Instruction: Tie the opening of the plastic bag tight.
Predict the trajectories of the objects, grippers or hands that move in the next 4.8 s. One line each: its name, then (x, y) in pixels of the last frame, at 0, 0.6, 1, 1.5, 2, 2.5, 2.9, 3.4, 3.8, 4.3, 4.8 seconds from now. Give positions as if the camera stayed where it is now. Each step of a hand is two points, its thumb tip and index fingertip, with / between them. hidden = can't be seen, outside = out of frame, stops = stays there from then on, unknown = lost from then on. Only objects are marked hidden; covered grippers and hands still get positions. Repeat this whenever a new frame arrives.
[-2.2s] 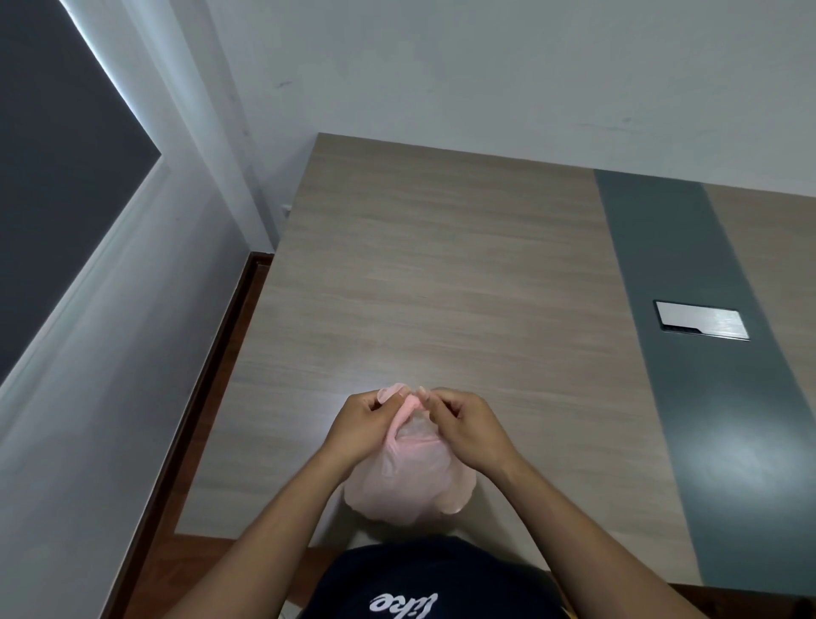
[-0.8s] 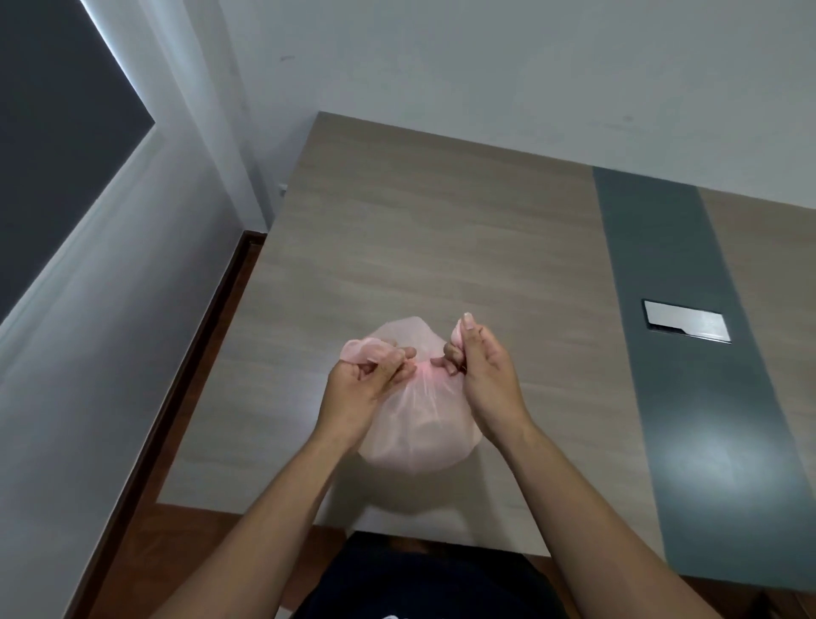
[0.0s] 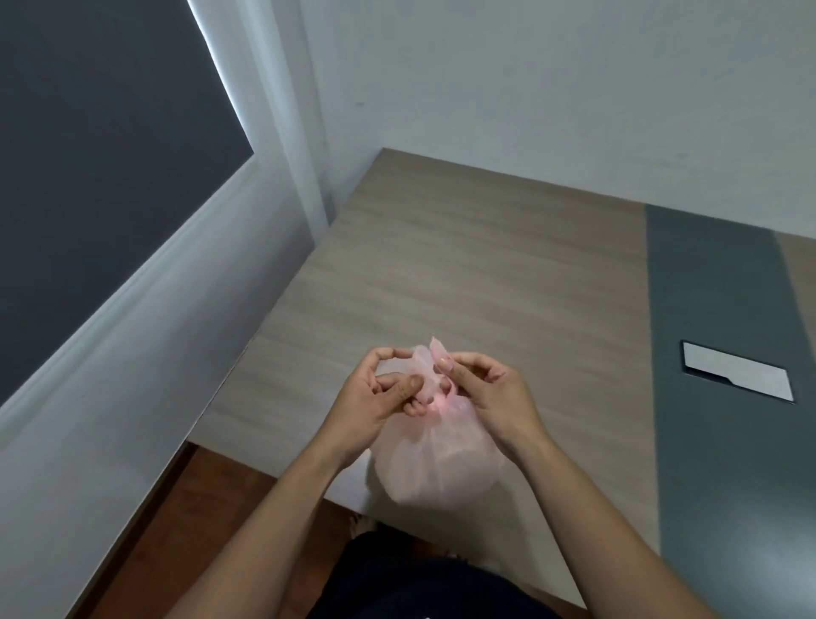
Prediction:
pink plastic bag: (435, 447) (448, 482) (454, 465) (457, 448) (439, 446) (452, 442) (434, 439) (383, 473) (309, 502) (203, 587) outside
left hand: (420, 379)/(410, 357) (472, 422)/(451, 423) (485, 418)/(477, 422) (467, 388)/(465, 397) (472, 387)/(464, 397) (432, 413)/(428, 421) (434, 415)/(419, 411) (356, 474)/(359, 472) (201, 570)/(206, 566) outside outside
right hand: (442, 365)/(441, 362) (480, 415)/(484, 413) (488, 390)/(505, 400) (493, 371)/(497, 411) (484, 401)/(491, 403) (504, 411)/(511, 426) (484, 403)/(491, 419) (387, 434)/(392, 454) (232, 515)/(252, 530) outside outside

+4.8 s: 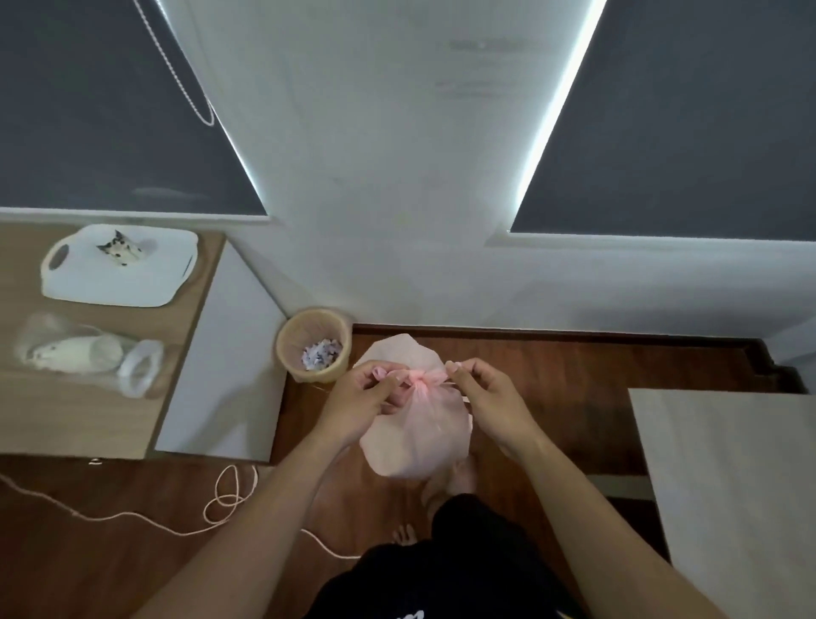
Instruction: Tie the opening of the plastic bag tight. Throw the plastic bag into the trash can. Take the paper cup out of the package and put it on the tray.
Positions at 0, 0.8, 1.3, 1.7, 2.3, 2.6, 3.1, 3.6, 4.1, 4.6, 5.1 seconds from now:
pink plastic bag: (414, 413) (379, 353) (379, 361) stops
patterned paper cup stack: (102, 352) (102, 352) (102, 352) (102, 352) (102, 352) (102, 352) (102, 352) (102, 352) (102, 352) (102, 352) (81, 354)
left hand: (398, 376)/(403, 376) (352, 304)/(352, 303) (363, 328)/(363, 326) (369, 337)/(367, 335) (342, 323)/(344, 327) (311, 302)/(316, 309) (233, 322)/(245, 326) (130, 343)/(148, 345) (15, 343)/(33, 343) outside/(9, 343) (15, 369)/(29, 327)
right hand: (449, 362)/(445, 382) (388, 290)/(388, 300) (387, 322)/(386, 329) (384, 332)/(384, 338) (373, 315)/(370, 322) (358, 293)/(356, 299) (316, 293)/(315, 303) (236, 304)/(235, 314) (147, 336)/(153, 344) (106, 328)/(98, 332) (90, 345)/(73, 344)

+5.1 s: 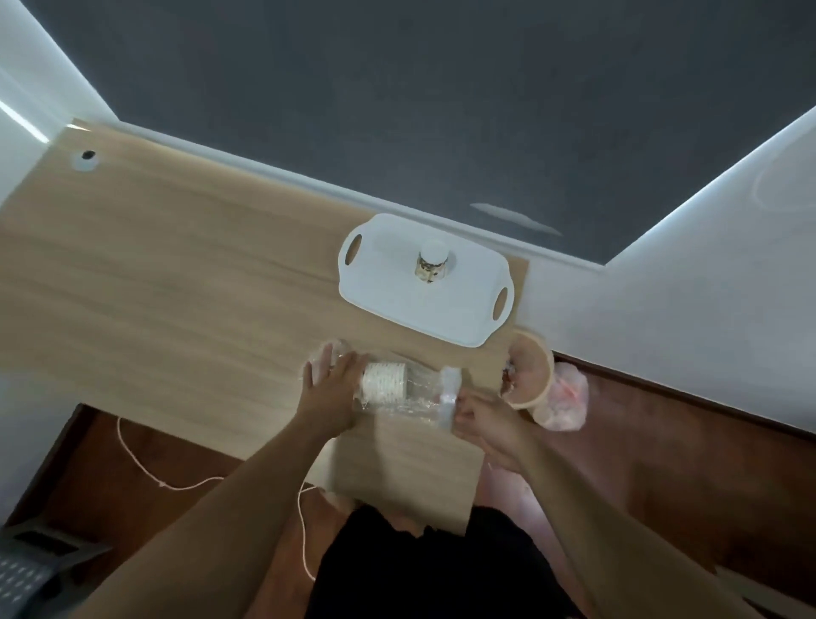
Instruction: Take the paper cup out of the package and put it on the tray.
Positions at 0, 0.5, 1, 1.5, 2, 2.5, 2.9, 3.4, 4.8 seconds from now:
clear plastic cup sleeve: (393, 387) (383, 410) (366, 380) (377, 386) (404, 374) (421, 368) (433, 357) (416, 350) (381, 279)
patterned paper cup stack: (390, 383) (381, 405) (375, 383) (378, 382) (404, 374) (420, 368) (442, 353) (431, 347) (426, 300)
patterned paper cup stack: (365, 382) (351, 399) (354, 380) (329, 400) (374, 372) (392, 366) (397, 353) hidden (373, 336)
left hand: (355, 403)/(363, 351) (335, 436)/(350, 370) (366, 431)/(358, 357) (365, 428)/(361, 383) (390, 409)/(402, 346) (406, 401)/(414, 340) (417, 381)/(413, 326) (396, 369)/(392, 320) (390, 270)/(390, 283)
right hand: (462, 416)/(448, 412) (424, 443)/(413, 432) (353, 383)/(366, 382) (383, 404)/(386, 405) (398, 381)/(409, 378) (424, 378)/(436, 389) (485, 367)/(489, 377) (460, 352)/(465, 371) (396, 311)/(424, 282)

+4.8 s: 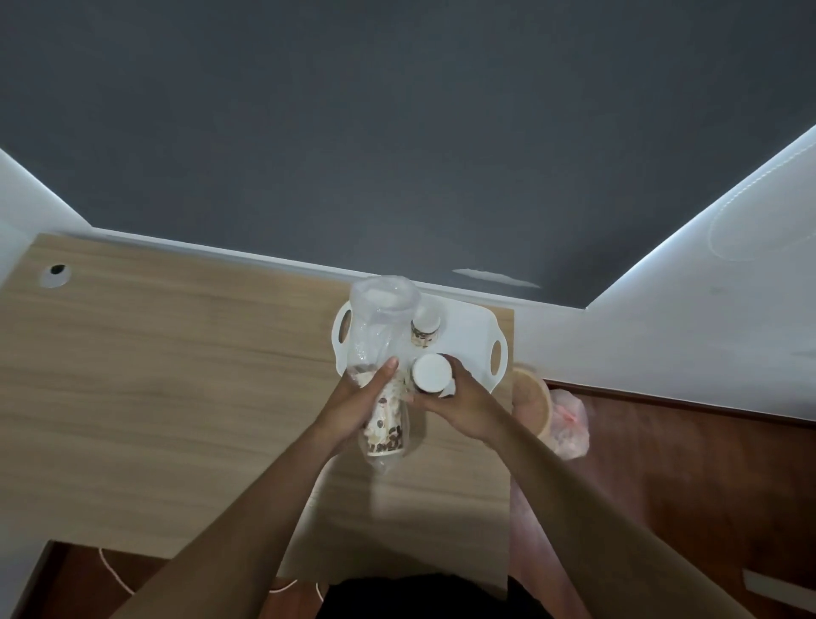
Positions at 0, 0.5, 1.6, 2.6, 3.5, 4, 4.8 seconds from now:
clear plastic cup sleeve: (380, 357) (349, 352) (410, 412) (425, 444) (419, 403) (369, 383) (346, 324)
patterned paper cup stack: (432, 378) (441, 308) (422, 321) stops
patterned paper cup stack: (383, 419) (362, 412) (379, 423) (408, 442) (433, 403) (462, 365) (419, 358)
left hand: (395, 358)/(393, 364) (369, 359)/(367, 347) (378, 456)/(391, 414) (404, 487)/(407, 418) (348, 433)/(339, 436) (308, 421)/(314, 427) (384, 350)/(402, 367)
right hand: (407, 396)/(426, 359) (418, 319)/(442, 303) (449, 422)/(422, 412) (455, 460)/(447, 447) (465, 399)/(454, 399) (486, 364)/(477, 371) (423, 397)/(435, 337)

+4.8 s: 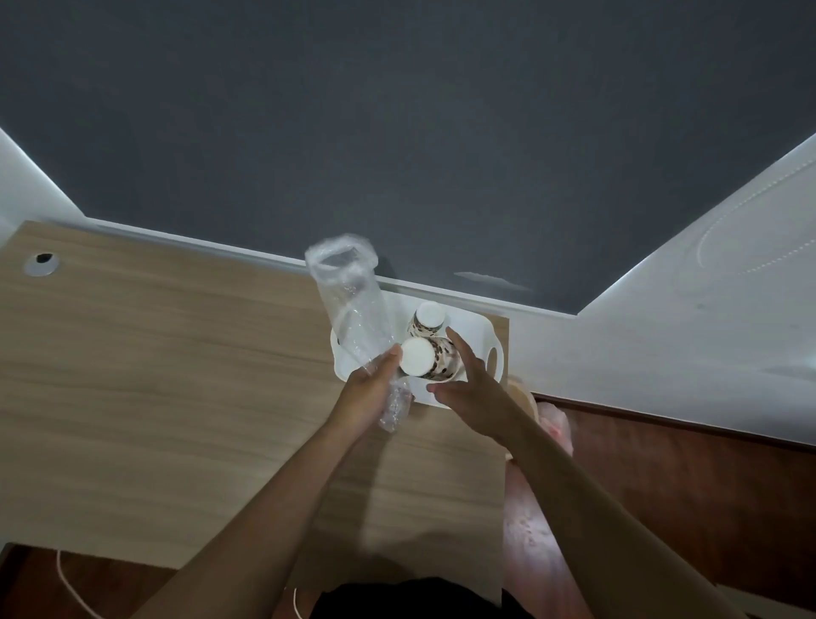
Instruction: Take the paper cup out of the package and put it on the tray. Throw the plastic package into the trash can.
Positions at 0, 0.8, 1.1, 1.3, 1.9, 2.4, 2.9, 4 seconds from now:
clear plastic cup sleeve: (358, 319) (358, 308) (391, 317) (429, 335) (525, 405) (572, 425) (560, 415) (521, 418)
patterned paper cup stack: (427, 357) (435, 316) stops
left hand: (396, 346)/(411, 364) (384, 372)/(387, 359) (386, 389)/(387, 373) (401, 410)/(382, 408) (477, 424)/(484, 403) (552, 432)/(542, 417) (548, 419)/(534, 420) (415, 447)/(411, 416)
right hand: (431, 395)/(444, 336) (418, 327)/(438, 311) (447, 336)/(441, 336) (459, 336)/(447, 338) (548, 398)/(530, 399) (573, 437)/(564, 433) (567, 423)/(557, 438) (454, 467)/(457, 440)

